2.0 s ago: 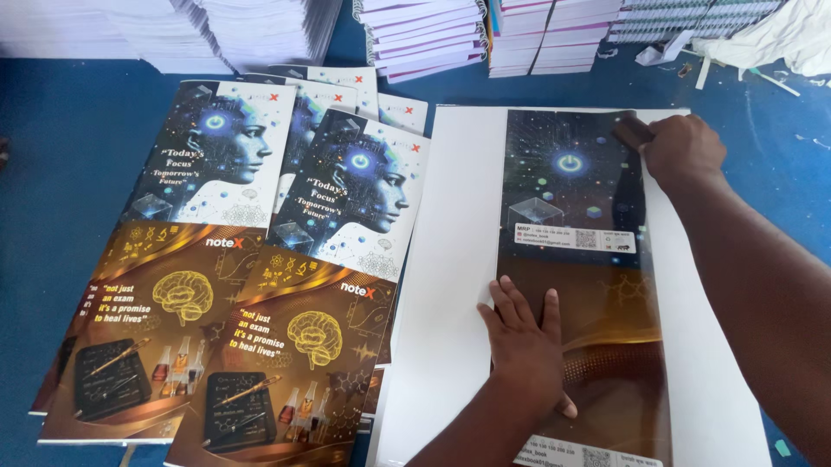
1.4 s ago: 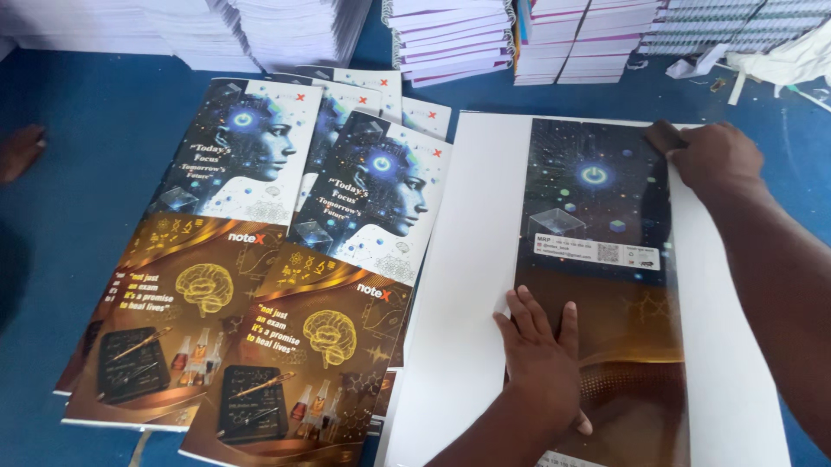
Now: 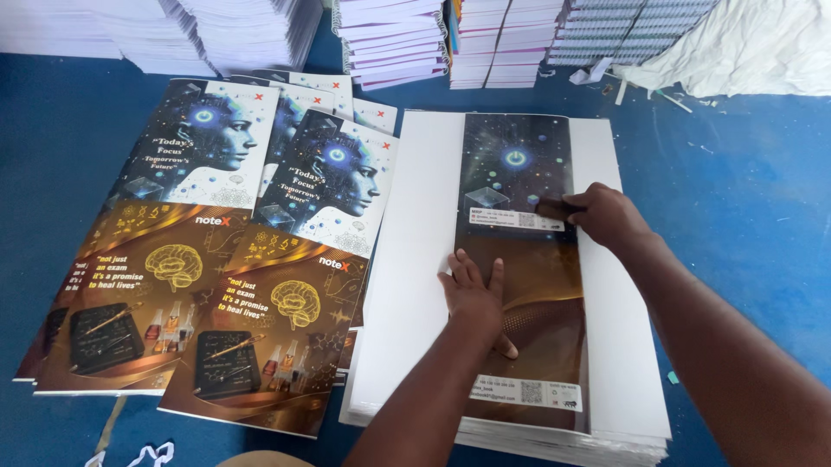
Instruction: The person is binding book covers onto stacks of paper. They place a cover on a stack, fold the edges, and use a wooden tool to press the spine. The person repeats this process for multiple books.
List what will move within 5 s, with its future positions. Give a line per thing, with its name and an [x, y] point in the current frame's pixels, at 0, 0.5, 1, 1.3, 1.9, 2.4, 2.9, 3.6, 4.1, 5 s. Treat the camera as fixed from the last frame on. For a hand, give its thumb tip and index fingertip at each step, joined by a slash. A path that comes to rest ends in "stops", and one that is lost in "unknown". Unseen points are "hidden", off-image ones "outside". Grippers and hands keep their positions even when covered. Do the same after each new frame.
wooden creasing tool: [561, 210] [558, 235] [558, 262] [559, 284] [561, 309] [561, 324] [562, 348] [565, 378] [571, 397] [581, 406]
right hand: [570, 219]/[565, 198] [569, 240]/[562, 220] [570, 267]/[559, 246] [572, 284]/[560, 264] [573, 311]/[561, 291] [573, 327]/[561, 303] [575, 350]/[559, 327] [579, 378]/[556, 355] [576, 394]/[555, 375] [593, 408]/[575, 387]

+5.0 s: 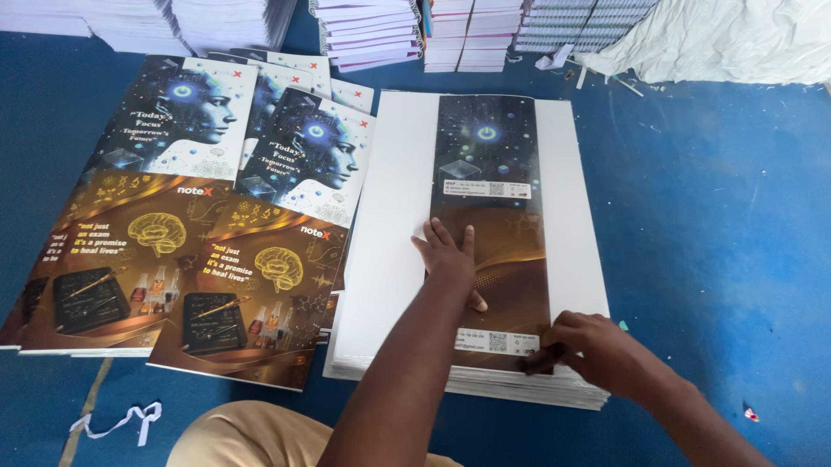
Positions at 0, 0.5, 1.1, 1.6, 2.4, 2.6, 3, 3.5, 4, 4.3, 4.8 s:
wooden creasing tool: [547, 358] [625, 293] [634, 284] [636, 288] [641, 296] stops
printed glossy book cover: [490, 217] [489, 219] [490, 217] [490, 217] [490, 218] [489, 218] [492, 216] [489, 209] [490, 210] [489, 208] [477, 194]
left hand: [482, 315]/[468, 223] [482, 316]/[468, 223] [483, 316]/[468, 223] [483, 313]/[469, 221] [482, 314]/[468, 223] [482, 314]/[468, 222] [483, 313]/[467, 219] [579, 288]/[519, 214] [564, 280]/[519, 206] [560, 270]/[521, 207] [521, 236]/[501, 191]
right hand: [557, 361]/[542, 344] [627, 287]/[631, 269] [638, 288]/[646, 265] [579, 263]/[590, 247] [538, 272]/[554, 258] [536, 273]/[544, 260] [541, 261]/[545, 261] [557, 238]/[550, 243] [573, 237]/[547, 245] [553, 268]/[546, 259] [536, 268]/[539, 263]

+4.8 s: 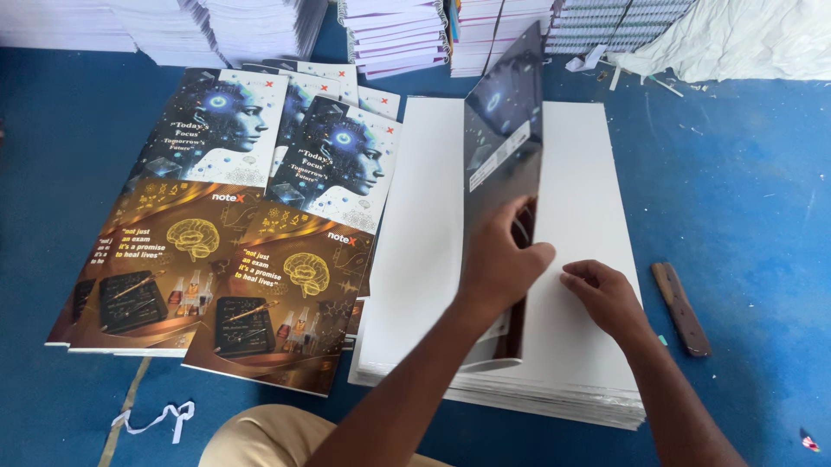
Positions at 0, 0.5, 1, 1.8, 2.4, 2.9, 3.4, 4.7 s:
printed glossy book cover: [500, 201] [482, 192] [429, 196] [319, 198] [261, 208] [248, 208] [241, 203] [241, 203]
left hand: [543, 245]/[523, 198] [496, 237]/[485, 189] [407, 229]/[400, 170] [285, 234]/[293, 185] [202, 253]/[211, 207] [197, 258]/[183, 223] [217, 257]/[174, 227] [388, 251]/[388, 233]

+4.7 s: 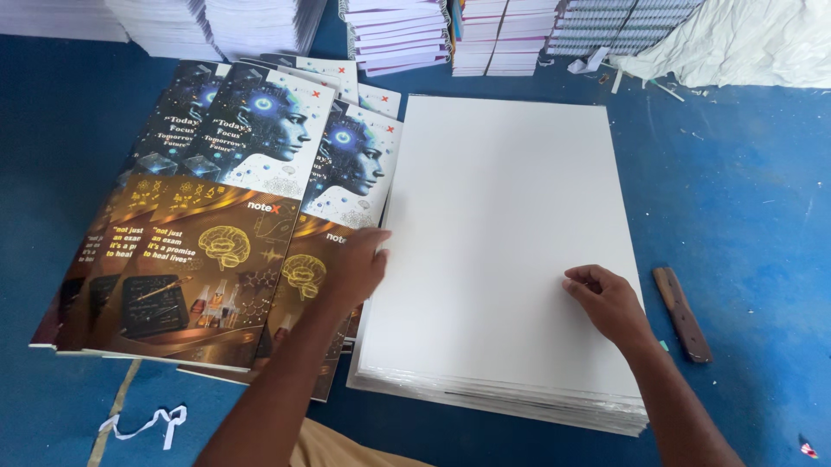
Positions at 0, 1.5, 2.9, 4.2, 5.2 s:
printed glossy book cover: [504, 228] [510, 229] [515, 233] [521, 231] [536, 236]
left hand: [388, 250]/[388, 232] [413, 272]/[381, 229] [396, 247]/[387, 241] [405, 250]/[393, 261] [431, 267]/[410, 272]
right hand: [567, 284]/[571, 277] [598, 287]/[640, 283] [626, 276]/[631, 272] [635, 278]/[637, 279] [667, 285]/[686, 286]

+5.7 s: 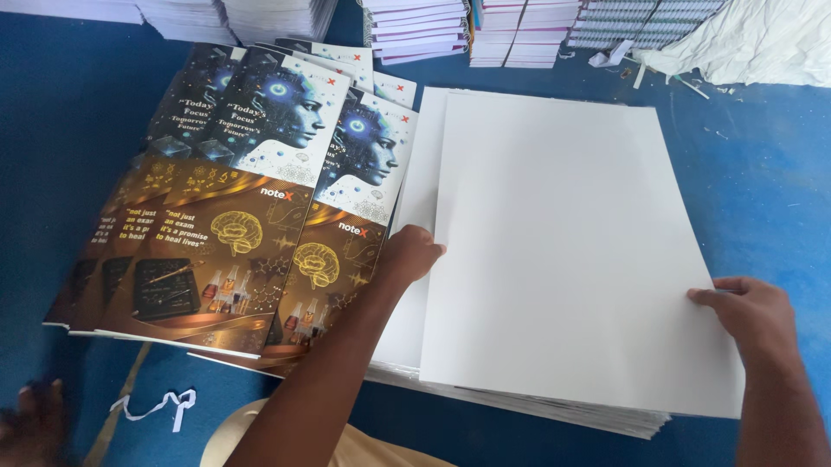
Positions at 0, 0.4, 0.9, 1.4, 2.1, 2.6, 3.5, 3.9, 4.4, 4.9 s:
printed glossy book cover: [566, 236] [574, 233] [578, 234] [589, 237] [586, 234] [571, 234] [556, 229] [555, 224] [541, 213] [533, 217]
left hand: [442, 249]/[427, 258] [449, 247]/[434, 224] [440, 248]/[436, 223] [445, 249]/[440, 223] [451, 244]/[451, 224] [461, 250]/[455, 230] [461, 247]/[455, 229] [463, 248]/[455, 231] [466, 248]/[457, 231] [478, 246]/[457, 246]
right hand: [694, 297]/[725, 289] [703, 293]/[733, 284] [717, 279]/[735, 277] [735, 266]/[748, 261] [703, 234]/[714, 232] [639, 235]/[671, 206] [581, 237]/[571, 211] [557, 240]/[597, 186] [511, 251]/[550, 192] [497, 257]/[534, 201]

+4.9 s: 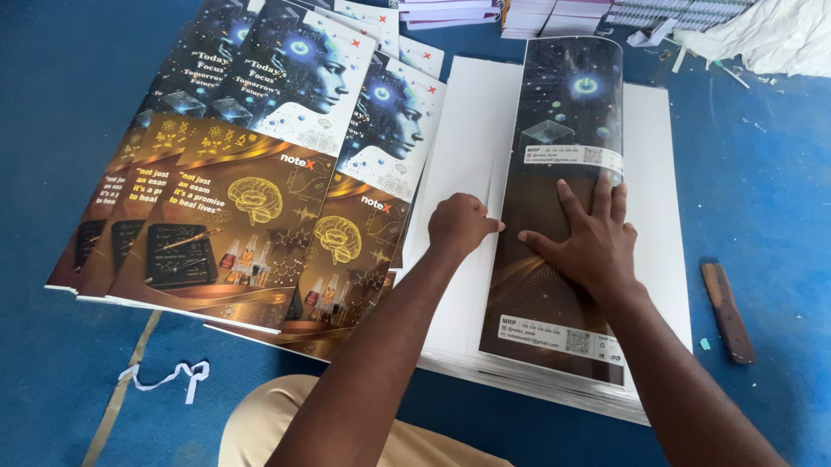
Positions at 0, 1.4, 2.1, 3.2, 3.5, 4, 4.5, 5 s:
left hand: [501, 228]/[479, 228] [495, 229]/[486, 222] [489, 219]/[490, 191] [496, 234]/[501, 197] [504, 257]/[496, 199] [504, 259]/[494, 212] [501, 258]/[502, 220] [500, 258]/[501, 220]
right hand: [523, 241]/[563, 185] [511, 245]/[548, 189] [511, 247]/[548, 193] [510, 247]/[546, 194] [516, 243]/[545, 194] [542, 221]/[563, 184] [546, 219]/[578, 179] [545, 221]/[573, 184]

